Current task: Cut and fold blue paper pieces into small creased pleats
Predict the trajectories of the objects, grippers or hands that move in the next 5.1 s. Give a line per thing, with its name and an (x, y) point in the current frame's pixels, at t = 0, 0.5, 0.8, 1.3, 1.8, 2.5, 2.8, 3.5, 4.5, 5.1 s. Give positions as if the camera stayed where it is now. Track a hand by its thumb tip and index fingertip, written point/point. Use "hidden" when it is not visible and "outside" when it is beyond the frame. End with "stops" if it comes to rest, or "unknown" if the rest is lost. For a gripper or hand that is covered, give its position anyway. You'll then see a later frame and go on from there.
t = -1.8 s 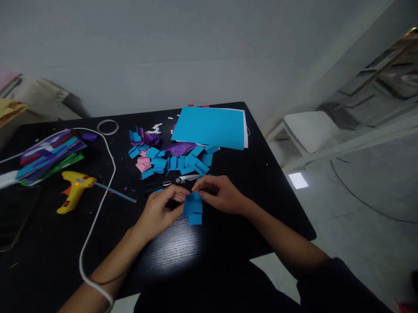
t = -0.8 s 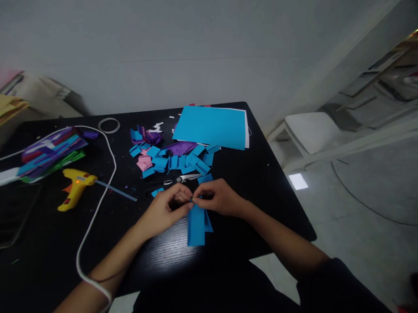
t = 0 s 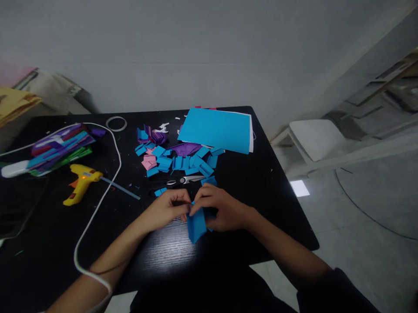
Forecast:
creased blue paper strip: (197, 223) (203, 224) (203, 226) (204, 231) (204, 229) (201, 222) (200, 221) (197, 229) (192, 234) (187, 205)
left hand: (192, 209)/(190, 211) (194, 210)/(192, 213) (192, 214)/(194, 212) (192, 216)/(192, 215) (192, 218)/(194, 213) (192, 218)/(194, 211) (192, 216)/(195, 211) (190, 212)/(191, 209) (190, 213)/(190, 208) (184, 200)/(185, 192)
right hand: (201, 219)/(191, 218) (205, 218)/(199, 218) (205, 228)/(201, 221) (208, 230)/(201, 223) (194, 230)/(209, 223) (192, 229)/(203, 222) (195, 228)/(205, 223) (194, 203)/(196, 204) (192, 211)/(196, 212) (196, 189)/(200, 191)

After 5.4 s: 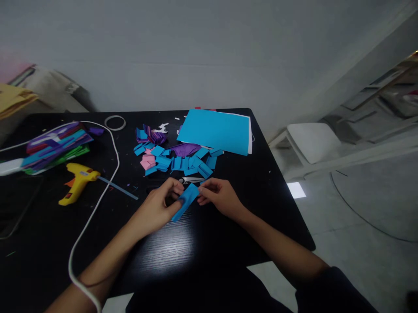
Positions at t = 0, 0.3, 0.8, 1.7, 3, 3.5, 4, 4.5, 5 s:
creased blue paper strip: (186, 201) (184, 198) (186, 178) (182, 176) (182, 177) (181, 177) (181, 177) (181, 177) (185, 175)
left hand: (183, 200)/(184, 192) (183, 195)/(182, 193) (175, 186)/(164, 170) (187, 189)/(189, 184) (189, 192)/(191, 189) (189, 193)/(192, 193) (187, 195)/(191, 191) stops
right hand: (195, 190)/(199, 192) (192, 199)/(195, 200) (199, 183)/(202, 186) (193, 189)/(197, 189) (192, 191)/(196, 191) (191, 192)/(195, 193) (192, 193)/(194, 194) (192, 193)/(195, 194) (192, 188)/(194, 193)

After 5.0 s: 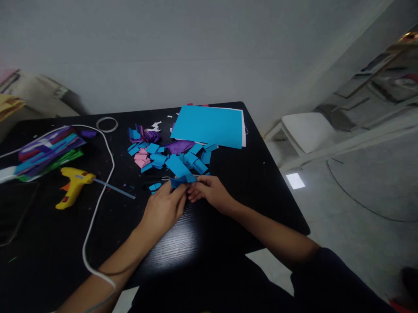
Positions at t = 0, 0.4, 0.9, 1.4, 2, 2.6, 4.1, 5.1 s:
creased blue paper strip: (180, 172) (186, 166) (185, 169) (184, 168) (188, 168) (189, 168) (189, 168) (181, 176)
left hand: (183, 193)/(188, 188) (183, 187)/(178, 182) (186, 186)/(184, 191) (186, 187)/(185, 193) (189, 187)/(188, 193) (191, 186)/(190, 193) (184, 193)/(190, 176) (183, 196)/(183, 194)
right hand: (187, 184)/(190, 189) (194, 180)/(197, 185) (188, 186)/(189, 183) (190, 187)/(191, 181) (193, 187)/(192, 188) (193, 186)/(192, 187) (191, 189)/(189, 188) (189, 192)/(187, 191)

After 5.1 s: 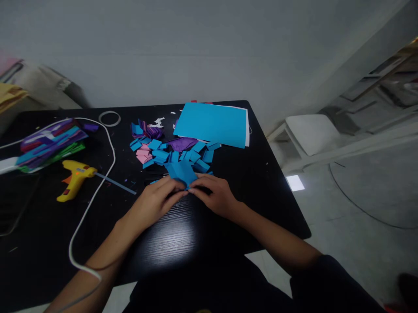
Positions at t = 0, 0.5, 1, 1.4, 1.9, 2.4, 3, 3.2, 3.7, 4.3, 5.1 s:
creased blue paper strip: (183, 173) (183, 172) (184, 168) (182, 170) (182, 173) (186, 190) (190, 207) (189, 201) (182, 178) (180, 177) (183, 173)
left hand: (184, 193)/(185, 192) (185, 195)/(186, 191) (186, 191)/(187, 186) (184, 191)/(186, 189) (186, 193)/(186, 193) (185, 195)/(187, 189) (184, 193)/(186, 196) (183, 194)/(185, 197) (183, 201)/(187, 198) (183, 202)/(187, 200) (182, 199)/(188, 196)
right hand: (191, 190)/(188, 189) (191, 189)/(189, 189) (191, 186)/(189, 182) (192, 187)/(188, 182) (193, 190)/(189, 190) (191, 192)/(191, 194) (190, 194)/(189, 192) (189, 199)/(189, 195) (191, 198)/(192, 199) (191, 199)/(192, 201) (195, 195)/(192, 197)

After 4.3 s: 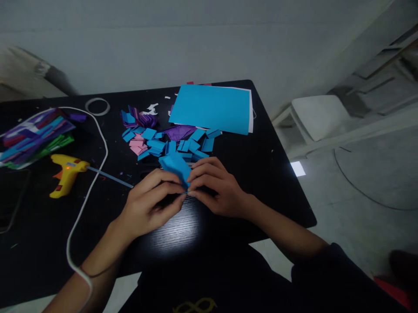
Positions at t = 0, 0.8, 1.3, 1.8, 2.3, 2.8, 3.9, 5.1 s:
creased blue paper strip: (177, 169) (180, 164) (180, 165) (180, 165) (179, 167) (175, 169) (192, 163) (188, 166)
left hand: (182, 196)/(185, 194) (181, 193)/(186, 190) (179, 193)/(187, 190) (181, 194)/(186, 190) (179, 195)/(184, 192) (178, 195)/(181, 191) (188, 187)/(178, 171) (186, 179)/(181, 182)
right hand: (190, 192)/(191, 195) (194, 188)/(191, 190) (195, 189)/(189, 194) (193, 193)/(188, 194) (193, 194)/(190, 197) (193, 194)/(188, 196) (192, 177)/(194, 172) (188, 184)/(186, 177)

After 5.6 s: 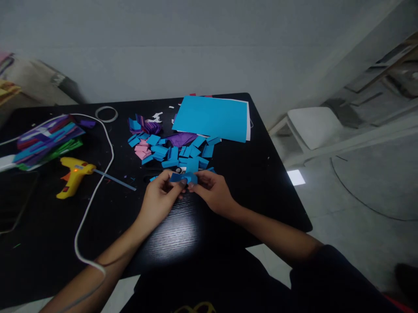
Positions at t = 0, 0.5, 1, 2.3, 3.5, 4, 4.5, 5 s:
creased blue paper strip: (188, 174) (196, 167) (196, 170) (189, 173) (190, 174) (188, 176) (188, 175) (184, 181)
left hand: (189, 180)/(183, 184) (192, 183)/(189, 172) (188, 183)/(187, 174) (187, 182)/(185, 180) (189, 183)/(186, 179) (184, 182)/(184, 183) (186, 182)/(183, 176) (185, 184)/(183, 181)

